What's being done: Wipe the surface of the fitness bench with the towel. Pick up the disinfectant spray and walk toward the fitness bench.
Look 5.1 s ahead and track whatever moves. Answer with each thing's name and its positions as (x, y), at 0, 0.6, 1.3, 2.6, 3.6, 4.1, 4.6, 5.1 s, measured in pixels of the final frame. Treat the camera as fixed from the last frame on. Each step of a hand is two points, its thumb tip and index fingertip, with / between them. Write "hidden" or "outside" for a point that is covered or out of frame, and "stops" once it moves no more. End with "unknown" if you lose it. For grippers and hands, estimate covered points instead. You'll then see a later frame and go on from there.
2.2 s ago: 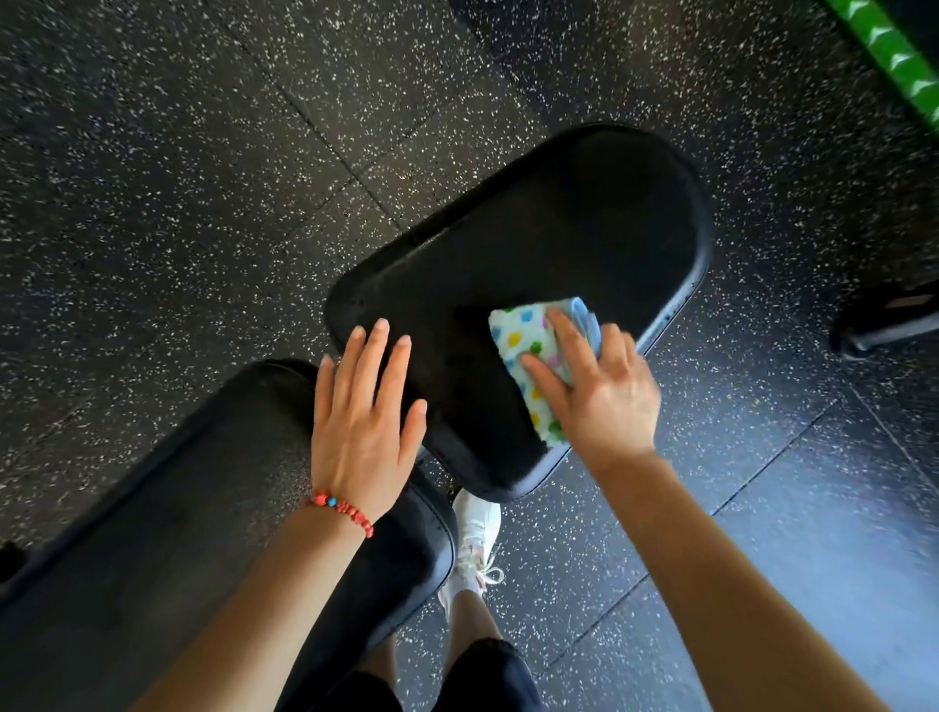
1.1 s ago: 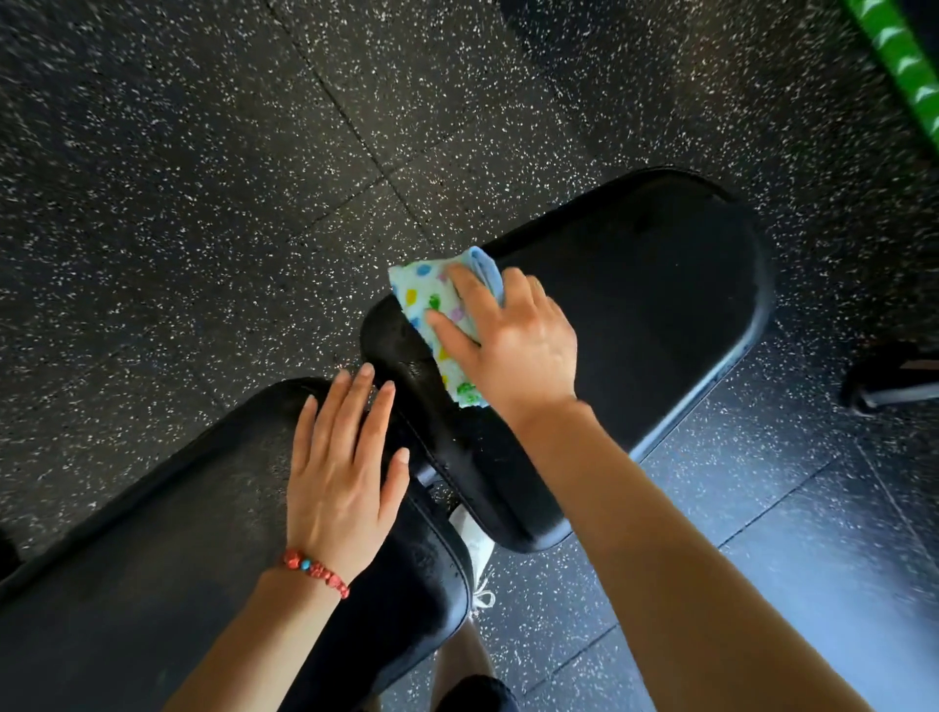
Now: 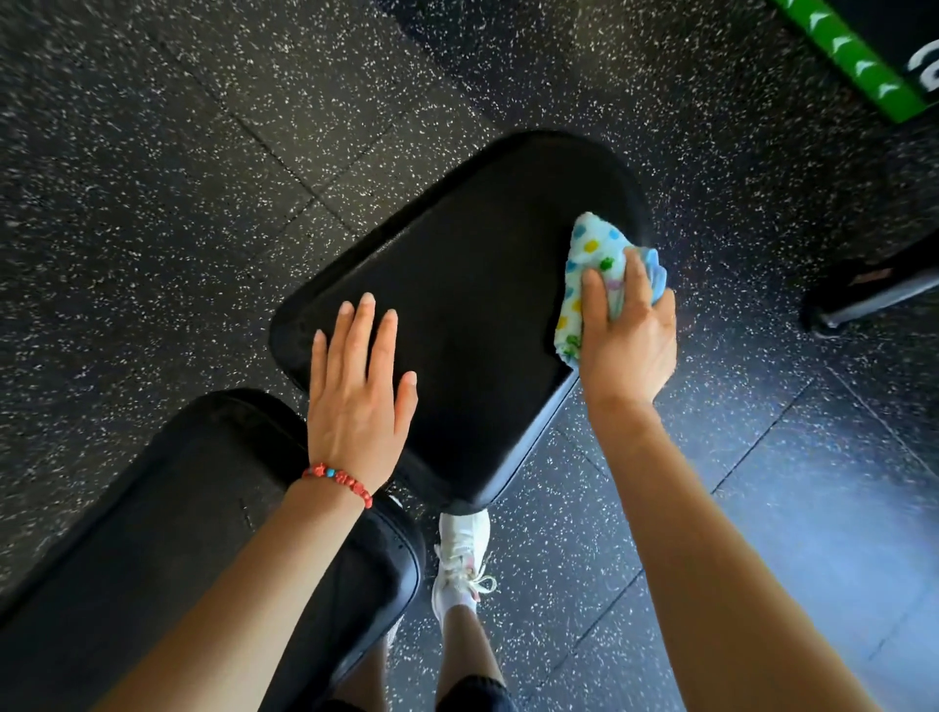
light blue polka-dot towel: (602, 282) (477, 467) outside hidden hidden hidden hidden hidden
left hand: (405, 366)/(383, 314) (386, 472)/(369, 408) outside/(322, 530) unknown
right hand: (593, 272)/(632, 248) (458, 458)/(492, 420) outside/(734, 649) unknown

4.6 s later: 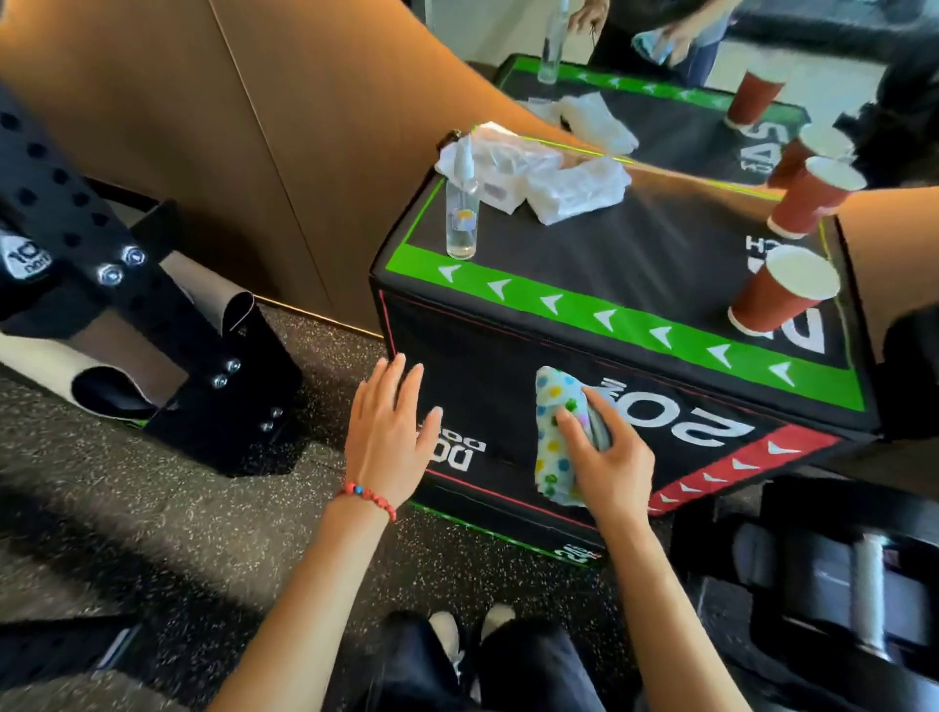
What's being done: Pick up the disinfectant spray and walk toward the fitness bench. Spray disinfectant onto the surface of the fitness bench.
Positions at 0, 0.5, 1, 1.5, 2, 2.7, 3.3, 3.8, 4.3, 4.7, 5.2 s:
light blue polka-dot towel: (569, 430) (583, 299) (571, 284) (575, 303) (663, 445) outside hidden hidden hidden hidden hidden
small clear spray bottle: (462, 210) (462, 210) (466, 197) (493, 209) (590, 349) outside outside hidden hidden hidden hidden
left hand: (435, 405)/(414, 374) (467, 232)/(438, 208) (480, 187)/(465, 178) (508, 181)/(512, 184) (646, 301)/(626, 349) outside unknown
right hand: (562, 409)/(580, 388) (575, 281)/(590, 264) (564, 266)/(583, 253) (577, 287)/(601, 275) (672, 423)/(706, 435) outside unknown

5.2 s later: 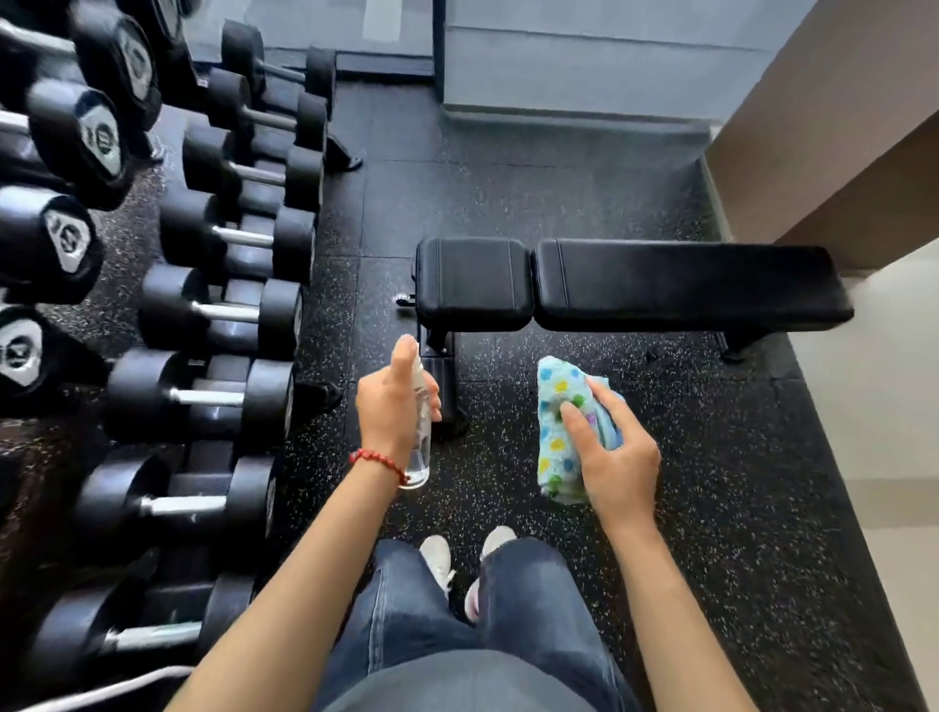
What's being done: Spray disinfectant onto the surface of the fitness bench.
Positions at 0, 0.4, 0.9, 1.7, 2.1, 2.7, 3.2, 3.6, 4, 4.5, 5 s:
light blue polka-dot towel: (571, 424) (584, 293) (584, 230) (585, 201) (645, 206) (806, 227) (855, 228) (907, 215) outside outside outside
small clear spray bottle: (418, 423) (465, 306) (468, 265) (484, 250) (554, 240) (691, 260) (765, 244) (810, 227) (857, 226) outside outside
left hand: (413, 338)/(438, 391) (457, 236)/(475, 285) (454, 219)/(476, 248) (487, 212)/(500, 239) (563, 194)/(566, 238) (689, 222)/(700, 254) (772, 214)/(778, 240) (826, 204)/(821, 230) (887, 206)/(866, 232) outside outside
right hand: (563, 407)/(583, 381) (575, 276)/(587, 263) (574, 218)/(583, 209) (577, 193)/(590, 177) (640, 195)/(651, 186) (803, 216)/(810, 207) (854, 218)/(862, 211) (907, 207)/(921, 203) outside outside outside

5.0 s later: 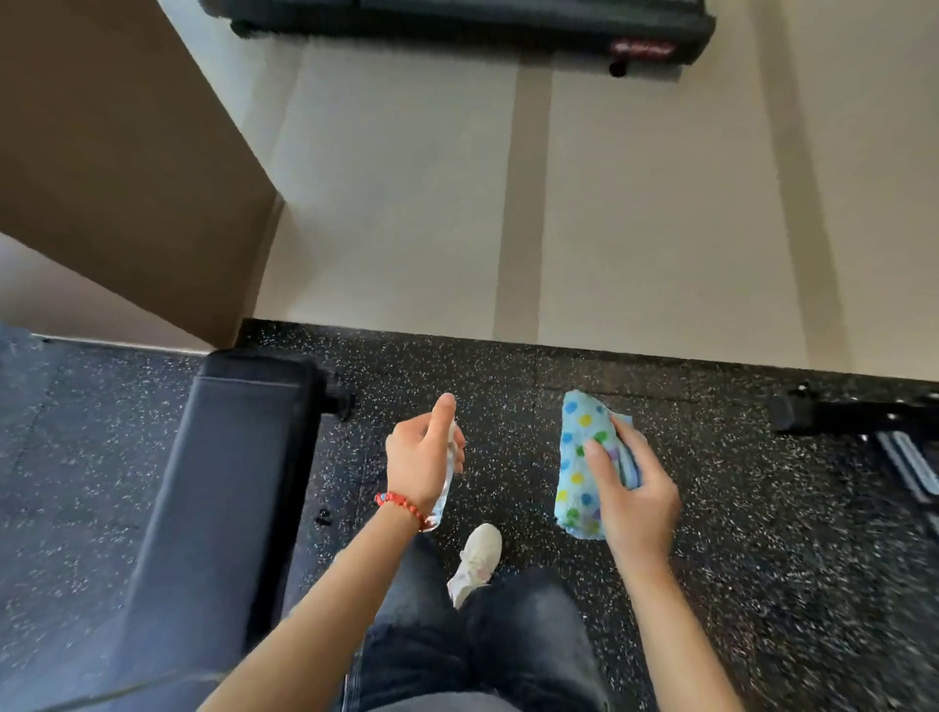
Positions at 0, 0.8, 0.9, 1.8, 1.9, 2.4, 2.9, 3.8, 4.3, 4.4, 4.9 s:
light blue polka-dot towel: (590, 461) (922, 466) outside outside outside outside outside outside outside outside outside
small clear spray bottle: (445, 470) (807, 355) (842, 335) outside outside outside outside outside outside outside outside
left hand: (454, 394)/(466, 452) (887, 300)/(819, 362) (923, 286)/(850, 346) outside outside outside outside outside outside outside outside
right hand: (588, 443)/(608, 415) (935, 454)/outside outside outside outside outside outside outside outside outside outside

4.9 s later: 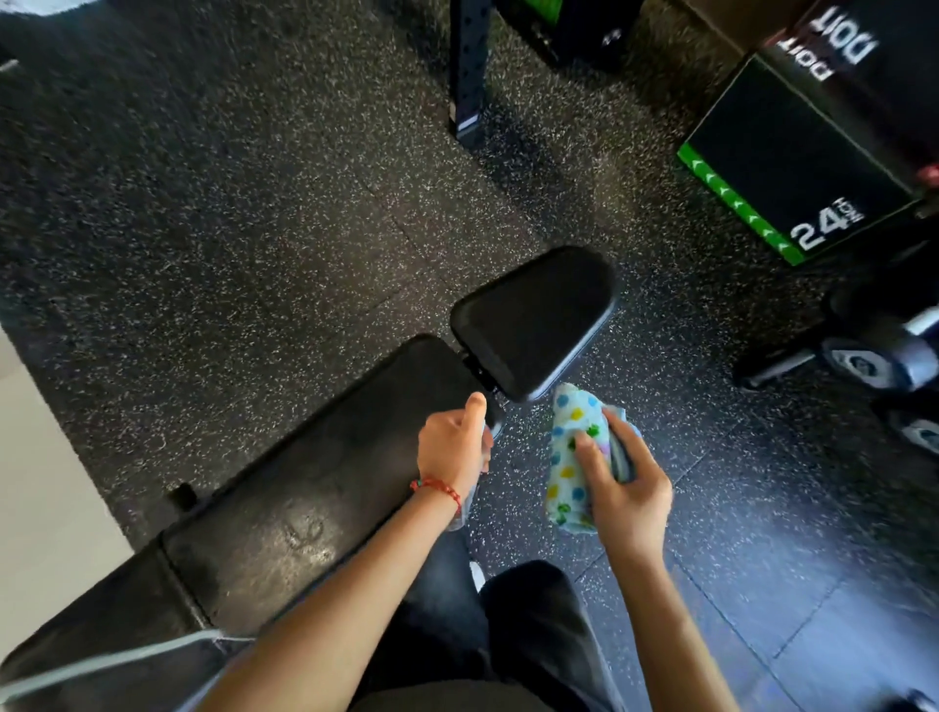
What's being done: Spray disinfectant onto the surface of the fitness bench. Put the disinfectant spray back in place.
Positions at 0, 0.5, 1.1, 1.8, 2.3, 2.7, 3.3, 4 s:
light blue polka-dot towel: (582, 455) (659, 429) (898, 384) outside outside outside outside outside
small clear spray bottle: (469, 470) (520, 412) (741, 360) (905, 233) outside outside outside outside
left hand: (478, 394)/(490, 449) (533, 334)/(543, 393) (769, 289)/(749, 350) outside/(907, 225) outside outside outside outside
right hand: (580, 435)/(598, 411) (660, 410)/(681, 392) (911, 363)/(914, 351) outside outside outside outside outside

